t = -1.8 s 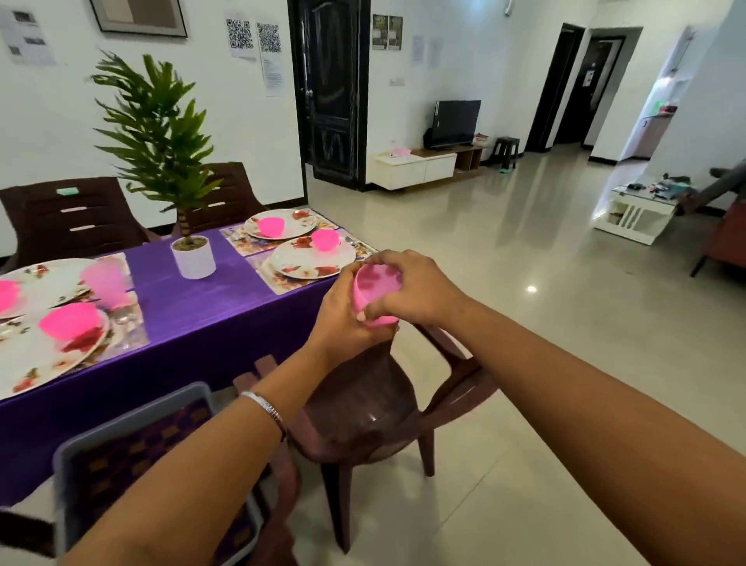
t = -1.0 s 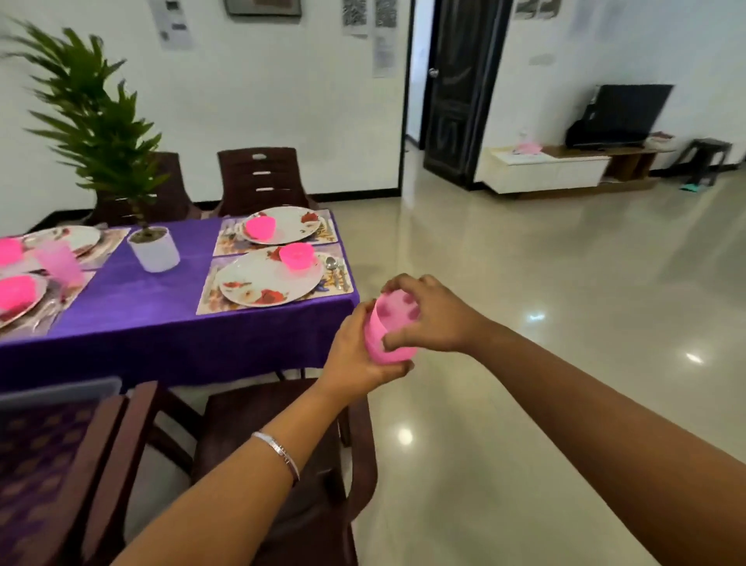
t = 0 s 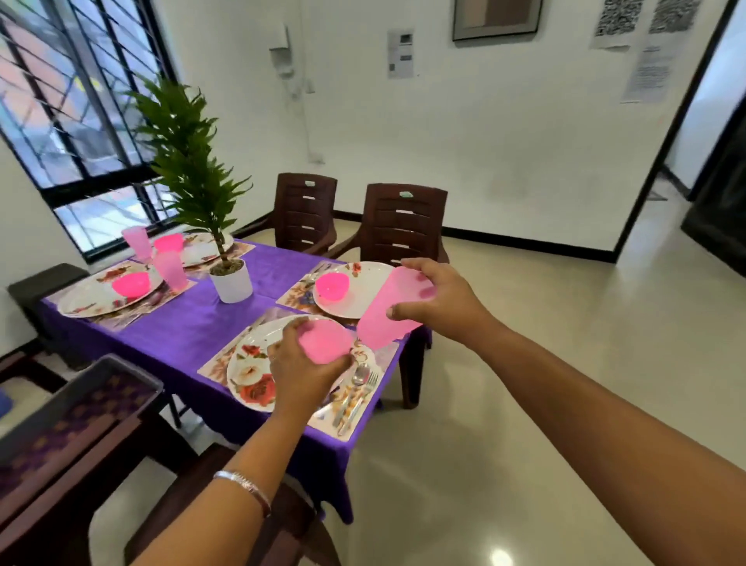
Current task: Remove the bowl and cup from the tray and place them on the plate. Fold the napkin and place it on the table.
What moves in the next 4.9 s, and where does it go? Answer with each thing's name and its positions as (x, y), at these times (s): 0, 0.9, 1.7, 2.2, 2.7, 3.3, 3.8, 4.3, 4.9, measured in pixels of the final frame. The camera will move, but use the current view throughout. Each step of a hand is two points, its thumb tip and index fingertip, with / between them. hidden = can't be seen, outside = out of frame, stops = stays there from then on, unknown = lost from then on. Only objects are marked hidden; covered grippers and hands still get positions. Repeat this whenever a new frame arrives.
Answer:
translucent pink cup: (393, 308) (367, 330) stops
translucent pink cup: (325, 343) (292, 289) (290, 282) stops
left hand: (354, 358)/(313, 319) (311, 285)/(276, 271) (305, 279)/(275, 268) (303, 278)/(269, 268) (292, 283)/(292, 281) (33, 565)/(53, 542) unknown
right hand: (388, 310)/(402, 261) (364, 337)/(351, 307) (341, 286)/(339, 273) (347, 279)/(345, 264) (361, 261)/(355, 255) (205, 450)/(188, 455) unknown

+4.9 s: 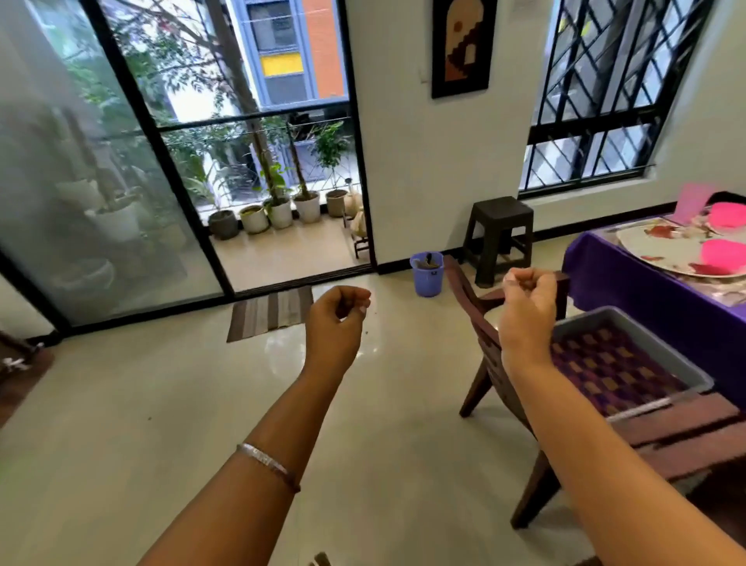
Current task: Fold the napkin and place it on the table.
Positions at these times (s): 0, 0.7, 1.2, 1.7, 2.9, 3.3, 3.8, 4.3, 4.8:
purple and orange checkered napkin: (608, 368) (608, 368) (608, 368) (608, 368) (608, 368) (596, 361) (602, 350) (601, 307) (578, 120)
left hand: (357, 309)/(368, 299) (392, 220)/(394, 218) (455, 203)/(459, 199) (523, 221)/(526, 220) (571, 355)/(603, 370) (572, 357)/(603, 371) (568, 356)/(602, 373) (589, 320)/(592, 328) (584, 119)/(597, 118)
right hand: (511, 277)/(511, 273) (459, 220)/(458, 218) (497, 222)/(504, 228) (541, 246)/(547, 259) (606, 391)/(617, 412) (609, 399)/(609, 410) (598, 379)/(595, 379) (596, 319)/(605, 319) (595, 116)/(601, 116)

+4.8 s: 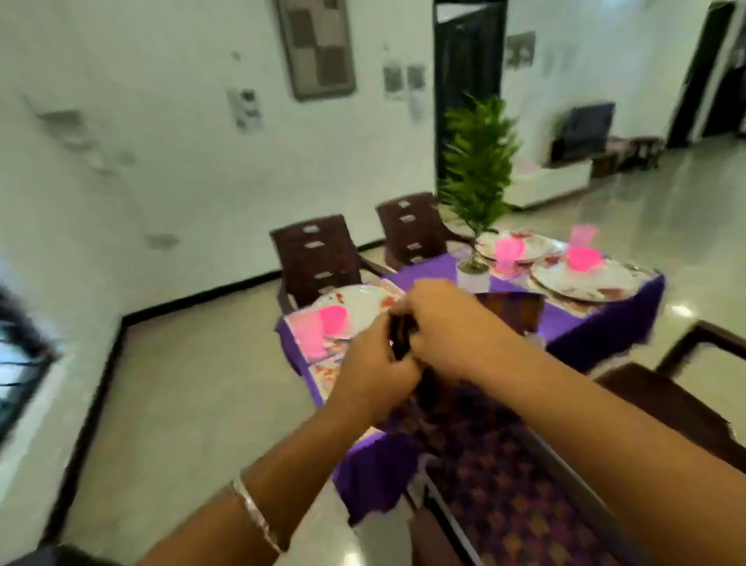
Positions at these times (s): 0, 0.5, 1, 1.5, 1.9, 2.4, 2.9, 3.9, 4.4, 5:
purple and orange checkered napkin: (466, 362) (61, 296) outside outside outside outside outside outside outside outside
left hand: (422, 352)/(422, 333) outside outside unknown
right hand: (413, 334)/(393, 327) (149, 178)/(136, 163) (36, 115)/(11, 109) outside outside outside outside outside outside outside

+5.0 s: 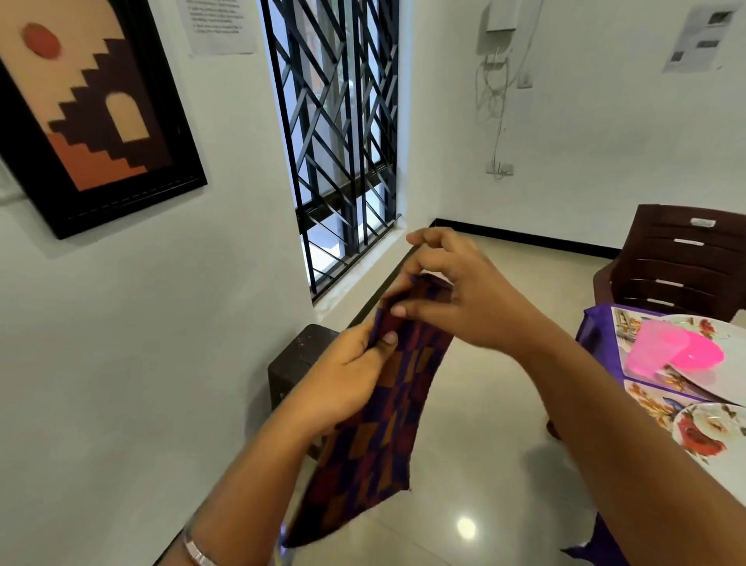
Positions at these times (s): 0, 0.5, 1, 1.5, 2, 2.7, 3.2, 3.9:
purple and orange checkered napkin: (379, 414) (440, 335) (422, 334) (414, 365) (417, 353) (390, 335) (410, 315) (414, 329)
left hand: (393, 324)/(417, 330) (341, 356)/(338, 354) (324, 283)/(321, 282) (413, 288)/(413, 280) (404, 282)/(408, 264) (336, 249)/(351, 242) (352, 240)/(376, 252) (373, 323)/(378, 273)
right hand: (395, 310)/(397, 286) (502, 226)/(509, 229) (498, 264)/(517, 266) (422, 302)/(426, 291) (421, 326)/(404, 277) (478, 266)/(459, 261) (447, 289)/(433, 274) (454, 324)/(440, 299)

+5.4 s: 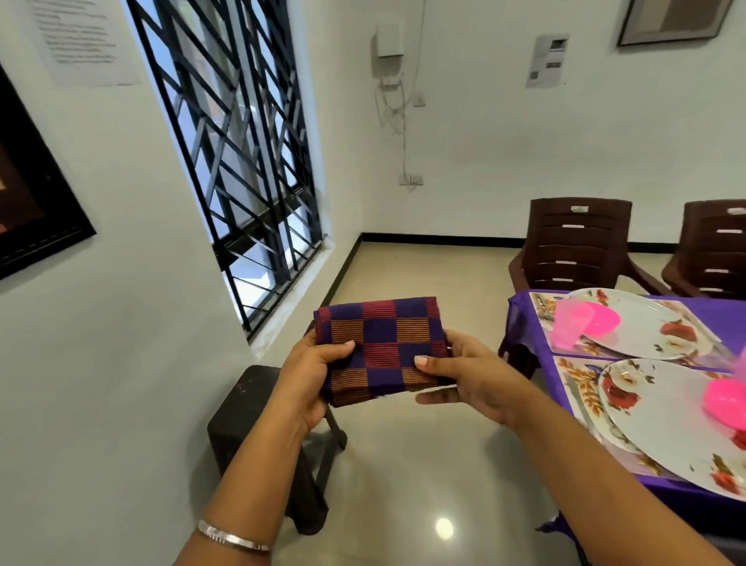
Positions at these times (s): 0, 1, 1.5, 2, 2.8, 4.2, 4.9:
purple and orange checkered napkin: (382, 348) (666, 371) outside outside outside outside outside
left hand: (354, 343)/(354, 326) (627, 323)/(625, 330) outside outside outside outside outside
right hand: (412, 363)/(410, 342) outside/(728, 383) outside outside outside outside outside

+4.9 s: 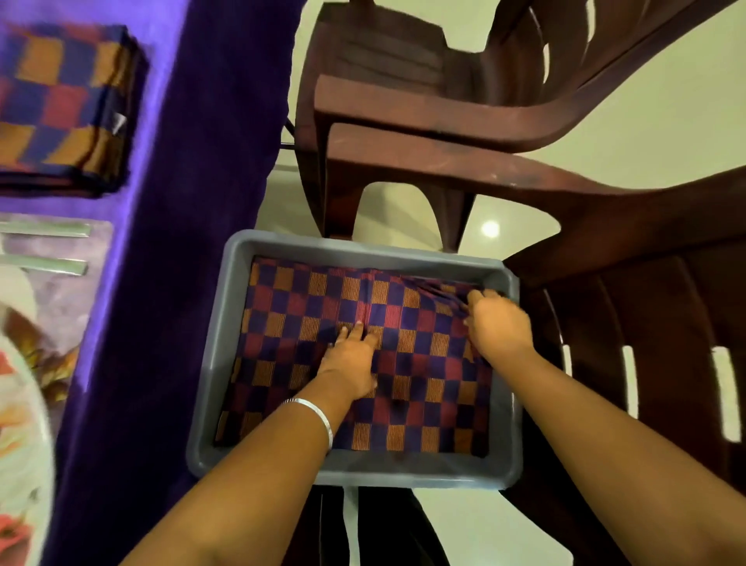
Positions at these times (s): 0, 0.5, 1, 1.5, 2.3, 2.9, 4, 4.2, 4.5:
purple and orange checkered napkin: (359, 359) (367, 368) (372, 374) outside hidden hidden hidden hidden hidden
left hand: (372, 380)/(374, 328) (438, 331)/(427, 351) (417, 337)/(415, 329) outside unknown
right hand: (473, 317)/(476, 301) (455, 338)/(461, 333) (482, 340)/(468, 322) (250, 526)/(220, 468) unknown

